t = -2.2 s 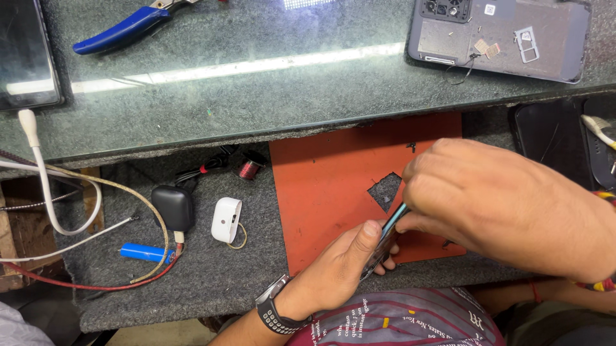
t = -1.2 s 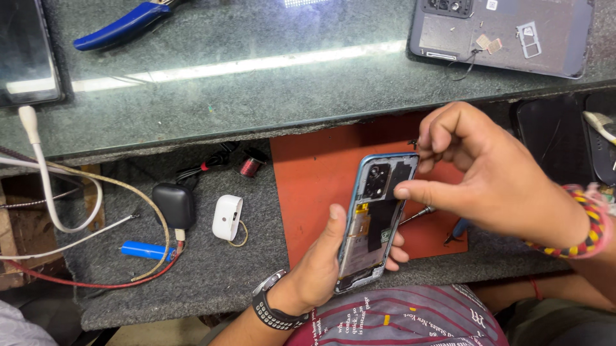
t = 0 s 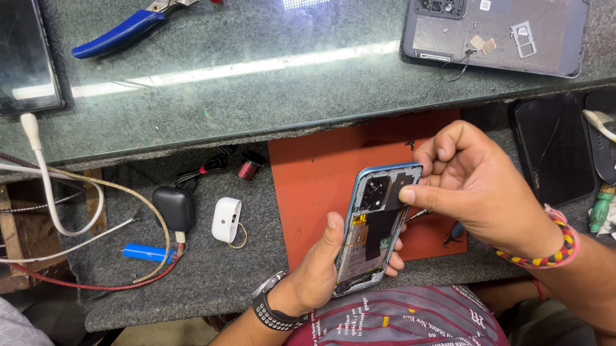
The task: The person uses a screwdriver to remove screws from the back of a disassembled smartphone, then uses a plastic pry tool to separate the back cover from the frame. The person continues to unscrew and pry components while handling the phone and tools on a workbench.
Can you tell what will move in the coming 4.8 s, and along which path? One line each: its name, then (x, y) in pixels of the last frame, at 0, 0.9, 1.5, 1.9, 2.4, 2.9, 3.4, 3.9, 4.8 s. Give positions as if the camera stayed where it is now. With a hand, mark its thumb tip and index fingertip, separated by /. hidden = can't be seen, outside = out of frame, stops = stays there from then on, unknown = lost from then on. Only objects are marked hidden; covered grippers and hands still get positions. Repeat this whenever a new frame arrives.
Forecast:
smartphone body with exposed battery: (373, 231) (376, 230) (362, 223) (364, 224) (367, 225) (369, 225) (369, 227) (369, 227) (357, 219)
light blue phone frame: (376, 227) (378, 226) (365, 219) (367, 220) (370, 221) (371, 222) (371, 223) (371, 223) (359, 215)
silver precision screwdriver with red cap: (421, 213) (421, 213) (462, 195) (450, 164) (450, 172) (443, 176) (449, 181) (463, 177) (442, 172)
left hand: (326, 212)/(397, 227) (336, 217)/(392, 234) (322, 200)/(385, 217) (327, 202)/(387, 218) (332, 208)/(384, 220) (335, 212)/(385, 225) (335, 213)/(385, 226) (333, 210)/(386, 221) (316, 204)/(379, 210)
right hand: (415, 194)/(443, 159) (420, 194)/(437, 167) (458, 209)/(442, 185) (455, 175)/(459, 160) (453, 173)/(458, 161) (448, 195)/(441, 172) (447, 200)/(445, 168) (467, 193)/(471, 172) (454, 210)/(422, 161)

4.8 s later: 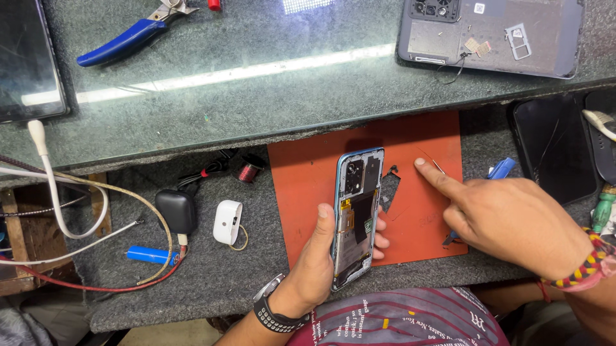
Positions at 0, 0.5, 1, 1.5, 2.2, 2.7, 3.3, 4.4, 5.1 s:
smartphone body with exposed battery: (357, 219) (361, 224) (360, 228) (361, 229) (382, 245) (386, 247) (380, 248) (366, 261) (372, 254)
light blue phone frame: (359, 215) (364, 220) (363, 224) (364, 225) (384, 241) (389, 242) (382, 241) (365, 255) (373, 247)
silver precision screwdriver with red cap: (443, 172) (446, 155) (558, 86) (521, 112) (399, 168) stops
left hand: (316, 205)/(380, 211) (320, 206)/(386, 214) (319, 206)/(388, 220) (318, 207)/(389, 220) (348, 228)/(400, 247) (355, 226)/(402, 250) (356, 229)/(401, 249) (342, 214)/(399, 249) (357, 222)/(400, 248)
right hand: (455, 211)/(422, 161) (430, 187)/(425, 166) (486, 117)/(491, 111) (482, 141)/(471, 129) (422, 219)/(444, 188) (408, 239)/(430, 189) (396, 238)/(408, 200) (374, 249)/(374, 226) (396, 254)/(397, 213)

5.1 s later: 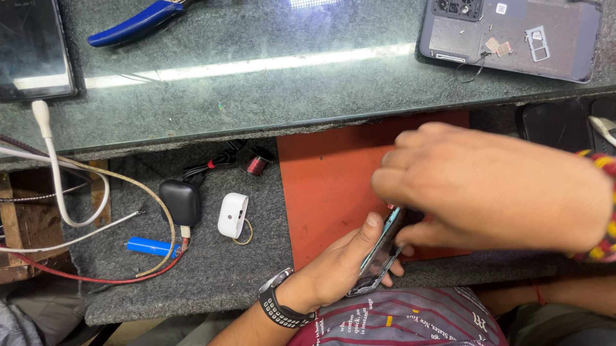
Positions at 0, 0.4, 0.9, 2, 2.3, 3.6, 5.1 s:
smartphone body with exposed battery: (383, 248) (394, 235) (326, 210) (316, 197) (321, 198) (367, 183) (367, 183)
light blue phone frame: (384, 241) (395, 231) (325, 205) (317, 194) (321, 195) (370, 183) (373, 176)
silver precision screwdriver with red cap: (415, 162) (415, 162) (415, 162) (415, 159) (473, 125) hidden hidden
left hand: (369, 216)/(407, 244) (356, 198)/(420, 222) (293, 191)/(333, 208) (281, 173)/(309, 196) (289, 172)/(319, 199) (338, 228)/(348, 151) (345, 208)/(335, 159)
right hand: (410, 247)/(413, 207) (443, 227)/(385, 167) (429, 182)/(407, 158) (409, 167)/(411, 152) (468, 138)/(477, 129) (411, 206)/(400, 149) (427, 181)/(415, 134)

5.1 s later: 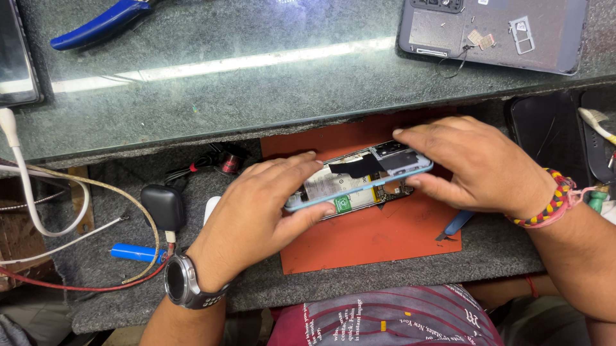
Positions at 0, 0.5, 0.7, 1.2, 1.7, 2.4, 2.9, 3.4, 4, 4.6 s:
smartphone body with exposed battery: (356, 190) (356, 190) (356, 190) (356, 190) (356, 190) (356, 190) (356, 190) (356, 190) (352, 182) (381, 180)
light blue phone frame: (357, 179) (352, 159) (354, 157) (353, 159) (353, 159) (355, 148) (376, 152) (553, 17) outside hidden
left hand: (329, 212)/(318, 162) (310, 185)/(304, 153) (311, 184)/(305, 152) (311, 184)/(305, 153) (308, 185)/(304, 154) (297, 180)/(298, 156) (290, 185)/(283, 167) (304, 188)/(296, 173) (343, 222)/(343, 160) (371, 230)/(331, 142)
right hand: (413, 182)/(401, 134) (478, 151)/(474, 118) (422, 197)/(389, 178) (399, 204)/(377, 165) (406, 190)/(375, 168) (423, 148)/(433, 112) (463, 134)/(468, 126) (585, 24)/(573, 27) (499, 32)/(492, 29) (425, 220)/(413, 186)

